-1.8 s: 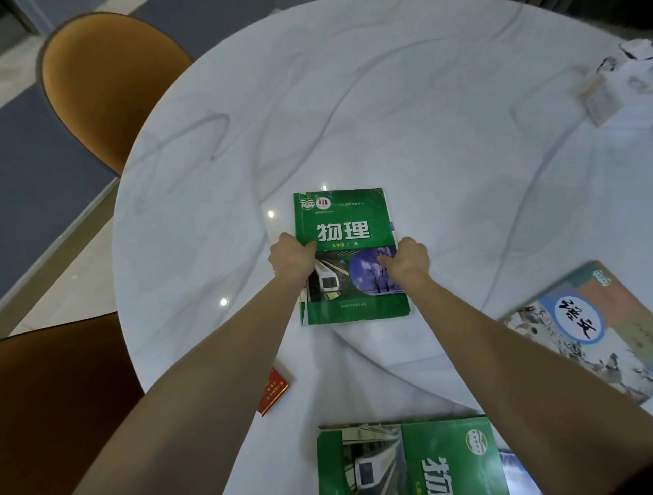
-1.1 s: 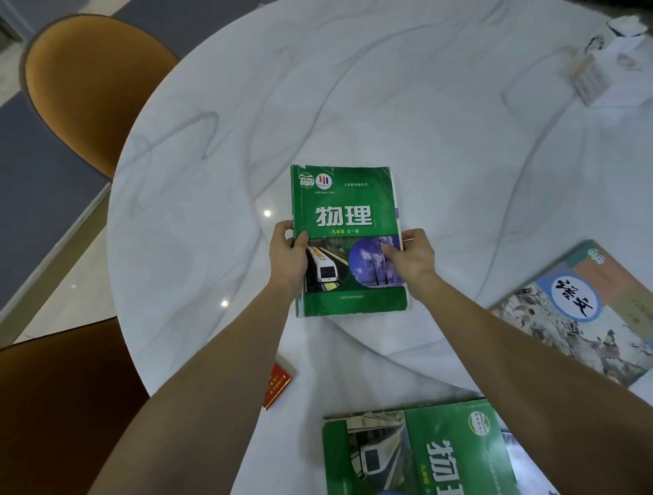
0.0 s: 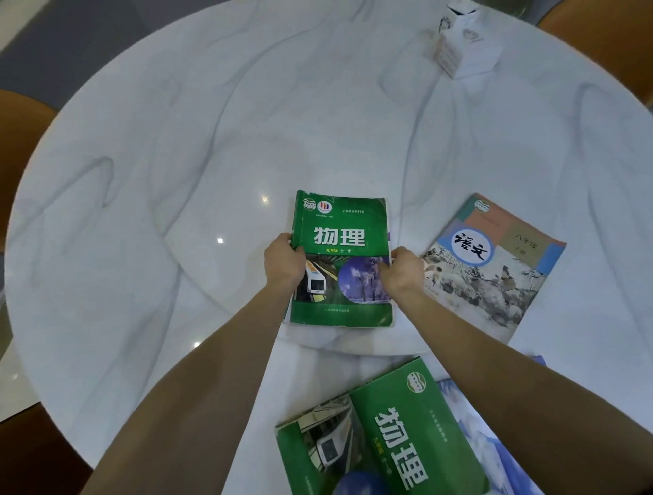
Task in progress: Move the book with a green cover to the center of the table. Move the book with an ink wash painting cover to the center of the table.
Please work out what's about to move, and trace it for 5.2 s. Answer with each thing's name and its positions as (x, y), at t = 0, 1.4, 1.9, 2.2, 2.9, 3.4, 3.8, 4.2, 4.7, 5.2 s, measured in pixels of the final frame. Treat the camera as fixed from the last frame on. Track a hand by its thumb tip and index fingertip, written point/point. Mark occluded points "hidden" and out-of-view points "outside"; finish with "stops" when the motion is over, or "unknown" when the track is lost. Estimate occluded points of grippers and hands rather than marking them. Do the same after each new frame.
textbook with ink wash painting cover: (488, 266) (488, 266) (494, 273) (497, 271) (373, 243) (344, 258) (341, 262) (341, 262) (344, 271) (344, 271)
left hand: (297, 248)/(295, 242) (455, 255)/(451, 233) (459, 243)/(452, 235) (452, 242)/(450, 235) (323, 230)/(318, 223) (295, 248)/(292, 243) (298, 256)/(290, 255) (299, 256)/(291, 254) (313, 262)/(306, 250) (357, 334)/(355, 317)
right hand: (385, 260)/(392, 259) (518, 282)/(538, 281) (526, 288)/(544, 293) (549, 292)/(546, 278) (420, 242)/(420, 230) (389, 257)/(383, 259) (384, 258)/(391, 271) (385, 259)/(389, 270) (396, 273)/(401, 267) (415, 344)/(418, 332)

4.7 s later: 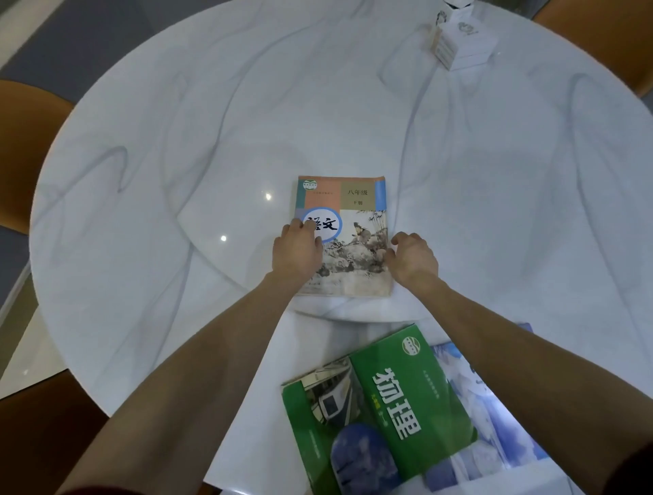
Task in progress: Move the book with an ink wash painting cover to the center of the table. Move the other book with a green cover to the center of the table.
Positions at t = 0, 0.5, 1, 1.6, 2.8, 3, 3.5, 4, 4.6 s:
bright green physics textbook: (374, 412) (374, 412) (374, 412) (367, 399) (369, 342) (361, 303) (346, 235) stops
left hand: (315, 236)/(309, 226) (356, 298)/(354, 284) (364, 356)/(361, 336) (366, 363)/(353, 346) (337, 298)/(338, 296) (319, 266)/(324, 267) (298, 211)/(298, 215) (302, 213)/(302, 219) (302, 221)/(294, 225)
right hand: (392, 246)/(397, 242) (409, 307)/(412, 298) (423, 403)/(428, 398) (403, 472)/(398, 485) (427, 374)/(424, 380) (421, 316)/(418, 318) (393, 226)/(392, 224) (391, 222)/(386, 231) (394, 229)/(387, 239)

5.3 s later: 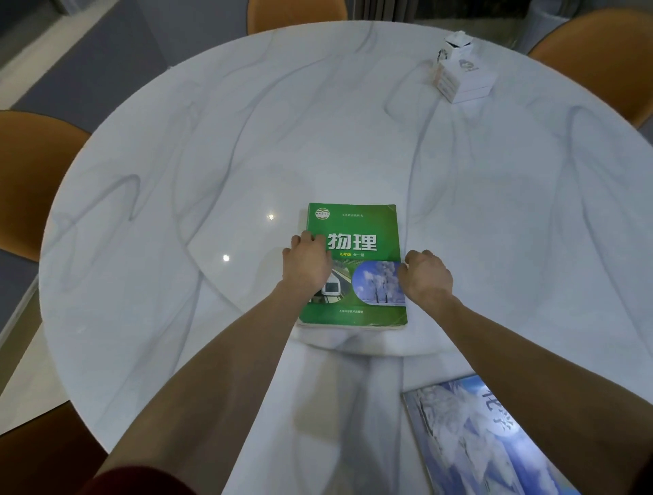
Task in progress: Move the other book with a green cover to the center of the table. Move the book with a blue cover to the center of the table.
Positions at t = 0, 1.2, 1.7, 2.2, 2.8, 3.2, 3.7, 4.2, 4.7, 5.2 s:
blue chemistry textbook: (482, 441) (482, 441) (491, 440) (505, 435) (494, 352) (430, 288) (366, 252) (353, 260) stops
left hand: (327, 249)/(321, 244) (480, 379)/(474, 366) (480, 388)/(466, 372) (488, 384)/(502, 382) (450, 314)/(452, 305) (377, 265)/(372, 257) (320, 242)/(314, 239) (312, 250)/(309, 250) (314, 257)/(302, 255) (303, 258)/(296, 256)
right hand: (406, 261)/(412, 265) (548, 458)/(554, 456) outside (541, 493)/outside (561, 379)/(566, 372) (491, 280)/(489, 274) (414, 236)/(412, 233) (396, 247)/(395, 247) (396, 254)/(398, 260) (394, 249)/(399, 242)

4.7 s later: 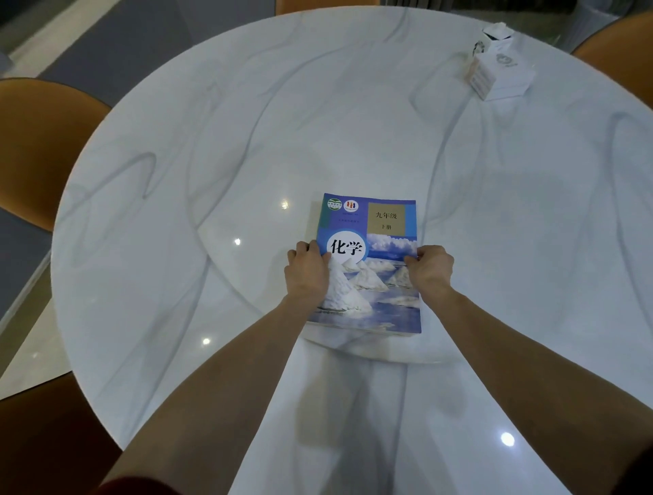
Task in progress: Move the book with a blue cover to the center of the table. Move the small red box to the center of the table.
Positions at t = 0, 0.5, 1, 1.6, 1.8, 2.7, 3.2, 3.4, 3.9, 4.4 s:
small red box: (221, 397) (221, 397) (221, 397) (221, 397) (221, 397) (225, 373) (360, 310) (446, 302) (594, 319) outside
left hand: (325, 253)/(312, 249) (314, 252)/(306, 249) (267, 282)/(263, 266) (198, 372)/(178, 355) (215, 392)/(178, 368) (245, 390)/(215, 344) (376, 333)/(350, 274) (451, 329)/(432, 266) (593, 350)/(582, 285) (652, 349)/(648, 294)
right hand: (411, 257)/(412, 264) (410, 251)/(416, 245) (333, 268)/(338, 256) (228, 337)/(231, 322) (217, 353)/(221, 338) (232, 355)/(239, 345) (369, 293)/(365, 289) (453, 288)/(445, 283) (612, 320)/(597, 307) outside

